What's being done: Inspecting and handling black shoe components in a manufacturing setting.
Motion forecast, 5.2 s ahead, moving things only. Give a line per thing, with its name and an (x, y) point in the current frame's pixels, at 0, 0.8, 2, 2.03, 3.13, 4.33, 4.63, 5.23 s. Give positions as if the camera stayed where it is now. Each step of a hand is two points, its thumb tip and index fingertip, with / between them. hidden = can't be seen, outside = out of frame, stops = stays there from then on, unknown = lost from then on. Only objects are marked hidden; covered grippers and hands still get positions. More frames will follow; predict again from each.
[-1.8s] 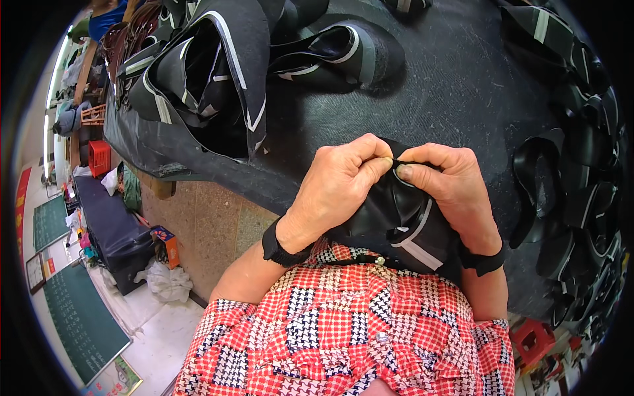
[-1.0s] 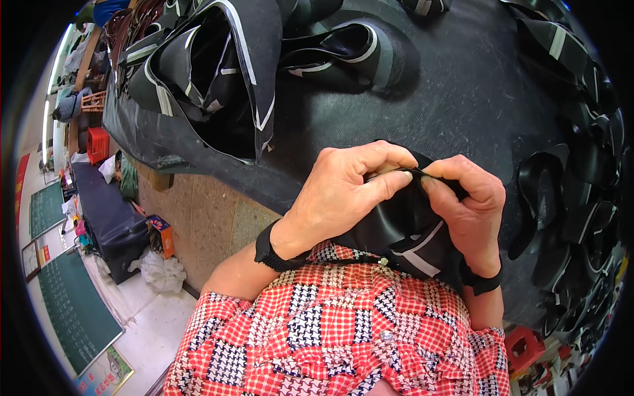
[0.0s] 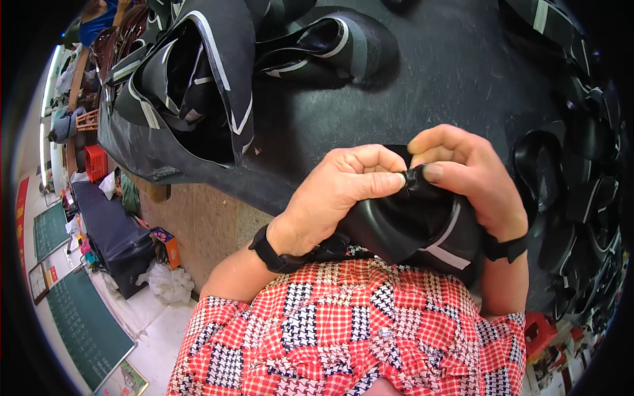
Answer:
black shoe upper with white tape: (421, 223) (407, 225) (404, 231) (405, 231) (412, 207) (403, 248) (388, 241) (365, 230)
left hand: (400, 181)/(407, 173) (379, 191)/(384, 192) (368, 202)/(372, 198) (368, 203)/(372, 198) (364, 200)/(375, 186) (364, 226)/(387, 226) (347, 216)/(361, 218) (339, 189)/(334, 203)
right hand: (426, 172)/(415, 159) (398, 212)/(390, 182) (381, 197)/(383, 181) (382, 198)/(384, 182) (437, 229)/(459, 153) (406, 225)/(385, 218) (375, 223)/(362, 207) (342, 217)/(341, 197)

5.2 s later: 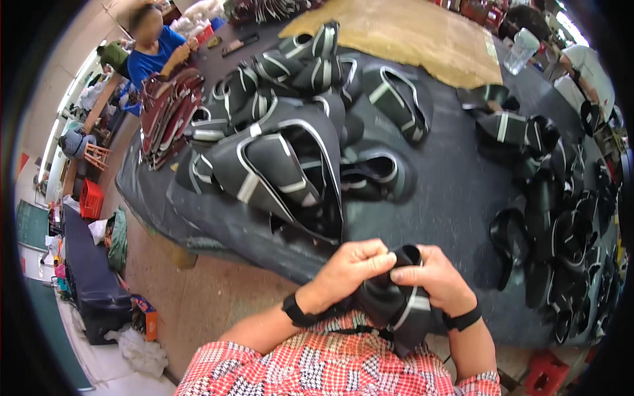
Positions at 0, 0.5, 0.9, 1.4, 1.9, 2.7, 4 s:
black shoe upper with white tape: (396, 297) (549, 245) (517, 191) stops
black shoe upper with white tape: (398, 101) (398, 101) (398, 101) (402, 104) (435, 143) (387, 245) (411, 286)
left hand: (393, 260)/(388, 270) (379, 275)/(389, 264) outside unknown
right hand: (394, 277)/(390, 268) (589, 197)/(589, 184) (441, 165)/(441, 147) (419, 146)/(420, 135) (510, 194)/(507, 180) (473, 221)/(477, 193) (429, 245)/(424, 237)

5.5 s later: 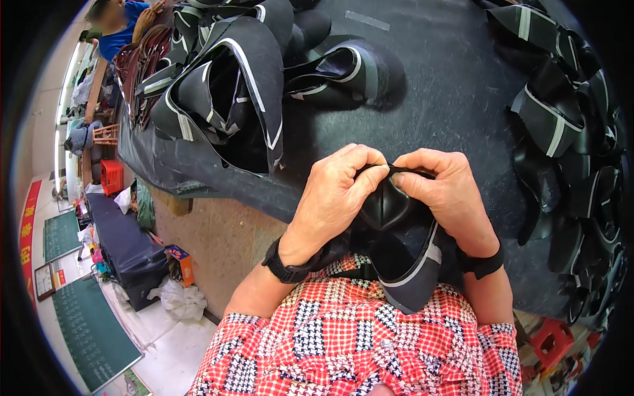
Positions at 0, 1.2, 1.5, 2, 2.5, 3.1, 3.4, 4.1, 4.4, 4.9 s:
left hand: (384, 171)/(379, 167) (395, 180)/(398, 163) (393, 178)/(397, 170) (387, 171)/(386, 156) (387, 171)/(388, 165) (388, 179)/(388, 168) (387, 174)/(385, 164) (388, 171)/(387, 163) (389, 171)/(389, 162) (395, 172)/(394, 162)
right hand: (400, 178)/(394, 170) (417, 179)/(412, 173) (417, 178)/(413, 174) (411, 168)/(404, 168) (413, 175)/(410, 167) (409, 179)/(403, 172) (407, 179)/(401, 171) (408, 179)/(402, 172) (408, 178)/(403, 173) (413, 176)/(411, 172)

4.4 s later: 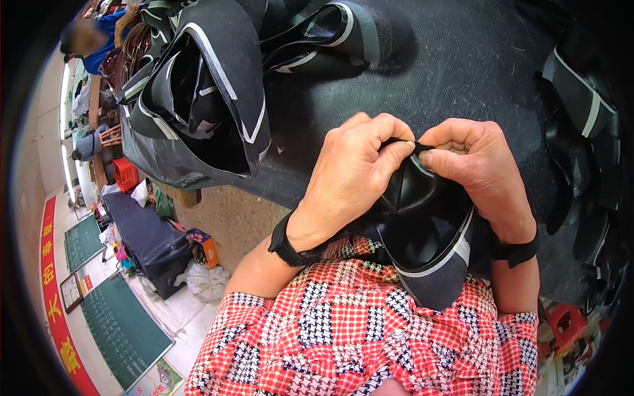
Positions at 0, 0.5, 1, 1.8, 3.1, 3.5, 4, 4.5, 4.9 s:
black shoe upper with white tape: (426, 228) (425, 225) (428, 219) (442, 186) (402, 225) (401, 204) (405, 170) (412, 169) (413, 192)
left hand: (404, 148)/(403, 137) (410, 150)/(408, 139) (413, 150)/(419, 134) (375, 137)/(380, 126) (359, 187)/(375, 190) (348, 157)/(361, 153) (362, 120)/(372, 123) (370, 118)/(383, 137) (373, 158)/(378, 166)
right hand: (426, 157)/(420, 150) (432, 155)/(430, 151) (438, 153)/(436, 146) (506, 113)/(508, 78) (420, 201)/(399, 177) (408, 207)/(404, 163) (425, 177)/(404, 155) (415, 178)/(398, 157) (400, 200)/(387, 177)

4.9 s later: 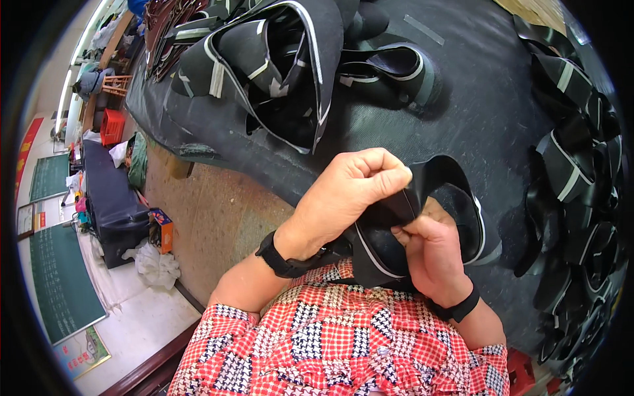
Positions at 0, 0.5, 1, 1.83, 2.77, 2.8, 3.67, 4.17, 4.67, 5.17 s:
black shoe upper with white tape: (424, 213) (422, 223) (411, 234) (403, 256) (412, 256) (413, 257) (419, 263) (416, 259) (526, 189) (597, 109)
black shoe upper with white tape: (388, 74) (388, 74) (388, 74) (388, 74) (388, 74) (388, 74) (388, 74) (388, 74) (388, 74) (385, 56)
nested stack of black shoe uppers: (267, 67) (267, 67) (267, 67) (267, 67) (267, 67) (267, 67) (267, 67) (267, 67) (267, 67) (245, 29)
left hand: (405, 175)/(404, 184) (392, 209)/(401, 214) (383, 239)/(391, 232) (383, 225)/(373, 229) (401, 218)/(395, 220) (402, 221)/(398, 222) (404, 237)/(401, 233) (424, 225)/(420, 227) (388, 175)/(395, 160) (292, 109)/(312, 86)
right hand: (407, 219)/(400, 198) (404, 235)/(396, 216) (429, 279)/(431, 263) (401, 214)/(398, 219) (420, 212)/(408, 205) (422, 215)/(410, 207) (419, 232)/(417, 230) (437, 242)/(439, 224) unknown

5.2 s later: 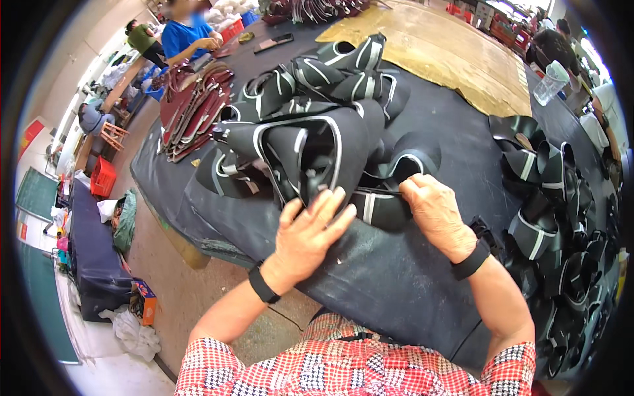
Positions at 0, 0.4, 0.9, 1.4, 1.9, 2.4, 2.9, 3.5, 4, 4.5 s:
black shoe upper with white tape: (398, 183) (498, 209) (495, 261) (475, 298) (459, 318) (434, 318) (412, 319) (418, 313) (414, 305) (414, 308)
nested stack of black shoe uppers: (305, 158) (310, 136) (337, 194) stops
left hand: (334, 229)/(352, 212) (329, 215)/(346, 185) (398, 272)/(424, 246) (453, 331)/(450, 324) (455, 327)/(451, 314) (431, 309)/(438, 290) (405, 301)/(409, 300) (410, 298)/(411, 293) (406, 285)/(405, 282) (406, 289)/(408, 281)
right hand: (413, 198)/(411, 194) (503, 246)/(524, 236) (497, 295)/(495, 291) (512, 278)/(508, 270) (440, 363)/(486, 323) (451, 303)/(457, 285) (421, 306)/(416, 298) (420, 287)/(415, 286) (425, 284)/(420, 277) (420, 286)/(417, 281)

